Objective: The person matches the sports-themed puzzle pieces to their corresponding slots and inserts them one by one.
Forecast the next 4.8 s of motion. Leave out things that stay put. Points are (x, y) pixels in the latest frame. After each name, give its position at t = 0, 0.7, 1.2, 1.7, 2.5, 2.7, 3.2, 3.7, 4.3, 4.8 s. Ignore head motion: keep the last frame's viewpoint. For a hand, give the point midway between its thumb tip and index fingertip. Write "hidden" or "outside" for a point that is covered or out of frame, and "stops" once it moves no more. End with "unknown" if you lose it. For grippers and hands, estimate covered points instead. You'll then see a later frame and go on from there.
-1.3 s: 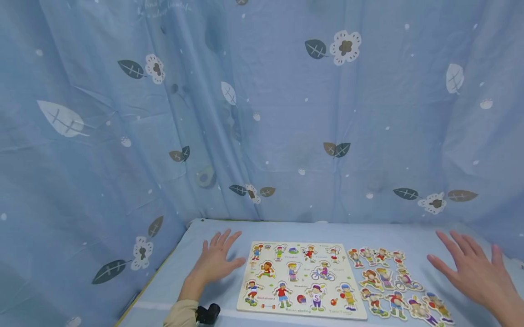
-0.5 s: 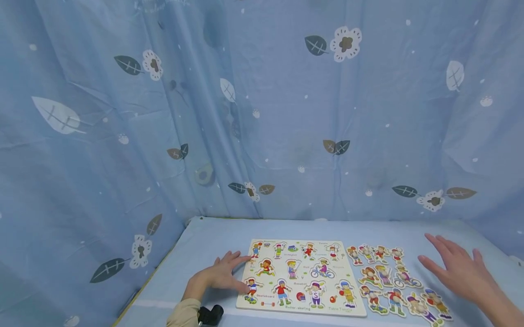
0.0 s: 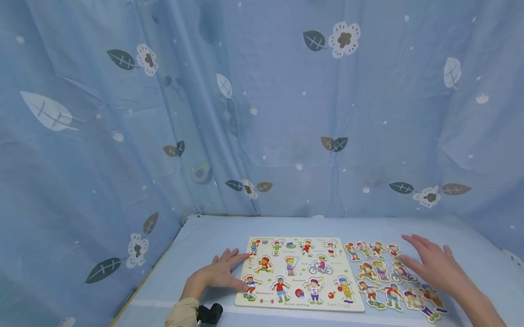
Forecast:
basketball player puzzle piece: (352, 251) (352, 251) (352, 251) (351, 251) (351, 250) (349, 247) (327, 242) (299, 241) (270, 245) (258, 246)
right hand: (399, 247) (364, 250) (350, 253) (349, 254) (350, 252) (347, 249) (324, 245) (296, 244) (267, 246) (257, 246)

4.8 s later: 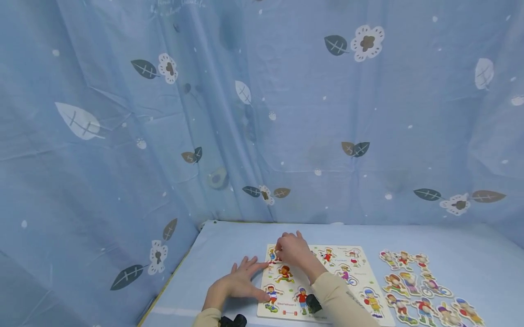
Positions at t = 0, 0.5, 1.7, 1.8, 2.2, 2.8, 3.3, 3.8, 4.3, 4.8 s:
green-shirted child puzzle piece: (389, 259) (389, 259) (389, 259) (389, 259) (389, 259) (389, 259) (389, 259) (389, 259) (380, 254) (361, 249)
right hand: (275, 254) (269, 256) (304, 246) (315, 245) (355, 242) (387, 253) (390, 262) (388, 261) (380, 256) (361, 251)

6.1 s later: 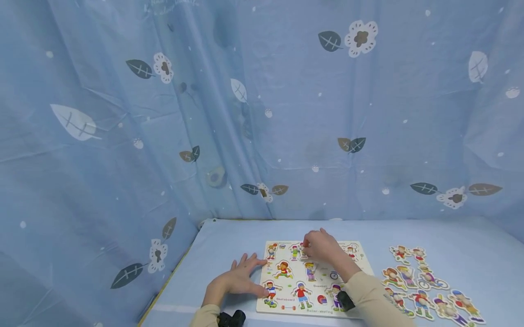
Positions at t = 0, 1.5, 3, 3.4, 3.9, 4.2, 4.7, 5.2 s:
green-shirted child puzzle piece: (305, 249) (295, 251) stops
right hand: (302, 251) (294, 252) (337, 245) (358, 243) (385, 239) (398, 247) (401, 255) (400, 255)

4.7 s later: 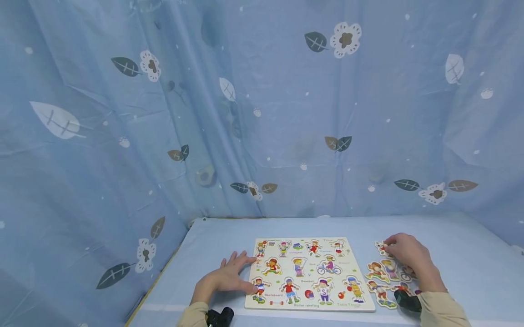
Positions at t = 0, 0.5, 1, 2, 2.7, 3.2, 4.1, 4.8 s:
soccer player puzzle piece: (383, 248) (381, 247) (381, 243) (339, 243) (317, 247) stops
right hand: (385, 250) (384, 249) (383, 245) (339, 241) (317, 245) (312, 246) (315, 245) (348, 236)

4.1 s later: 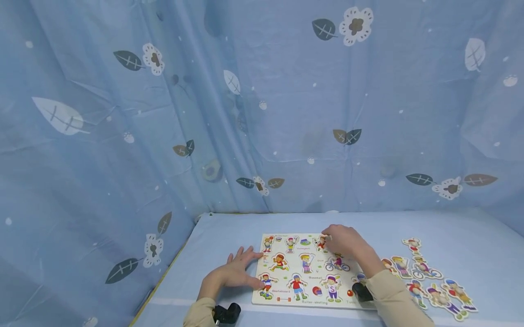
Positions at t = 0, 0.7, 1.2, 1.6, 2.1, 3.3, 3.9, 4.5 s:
child in red shorts puzzle piece: (413, 245) (413, 245) (413, 245) (413, 245) (412, 245) (411, 240) (377, 232) (355, 238)
right hand: (322, 242) (357, 233) (383, 231) (408, 234) (414, 249) (413, 244) (379, 234) (357, 237)

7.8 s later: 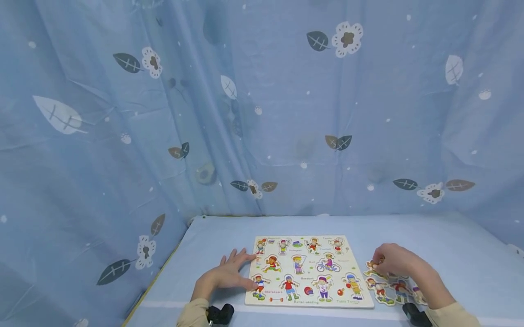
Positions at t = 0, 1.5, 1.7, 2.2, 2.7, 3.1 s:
running child puzzle piece: hidden (352, 258) (340, 252) (307, 250) (281, 258) (274, 263)

